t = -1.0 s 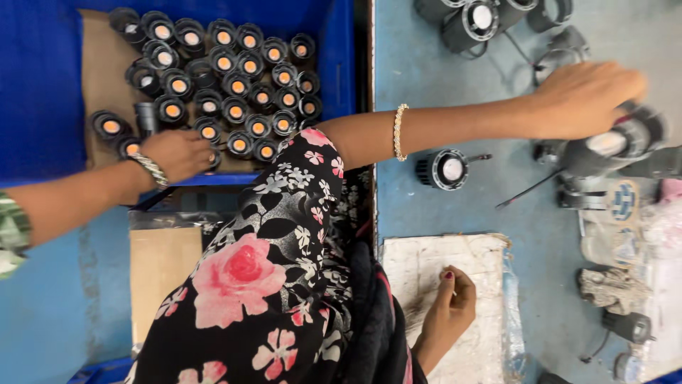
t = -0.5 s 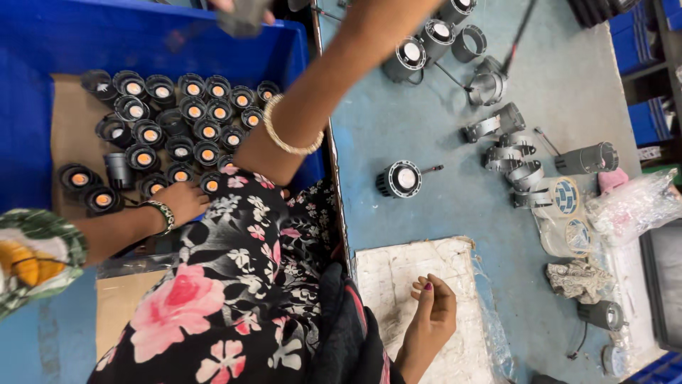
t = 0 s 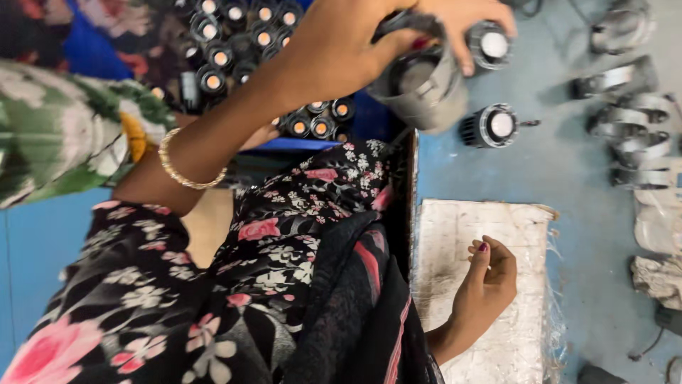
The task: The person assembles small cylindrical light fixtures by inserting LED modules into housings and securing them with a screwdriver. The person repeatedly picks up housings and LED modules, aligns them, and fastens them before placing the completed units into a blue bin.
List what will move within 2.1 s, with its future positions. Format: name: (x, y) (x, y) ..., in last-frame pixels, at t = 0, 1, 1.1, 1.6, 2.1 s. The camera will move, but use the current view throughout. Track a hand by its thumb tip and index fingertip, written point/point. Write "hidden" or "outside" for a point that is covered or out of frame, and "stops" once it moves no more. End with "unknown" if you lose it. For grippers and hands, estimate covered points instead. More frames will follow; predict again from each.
dark grey cylindrical LED light fixture: hidden (300, 98) (307, 99) (104, 15) (69, 57)
right hand: (485, 249)/(486, 240) (392, 226)/(417, 227) (390, 227)/(416, 227) (395, 225)/(423, 220) (408, 215)/(435, 212)

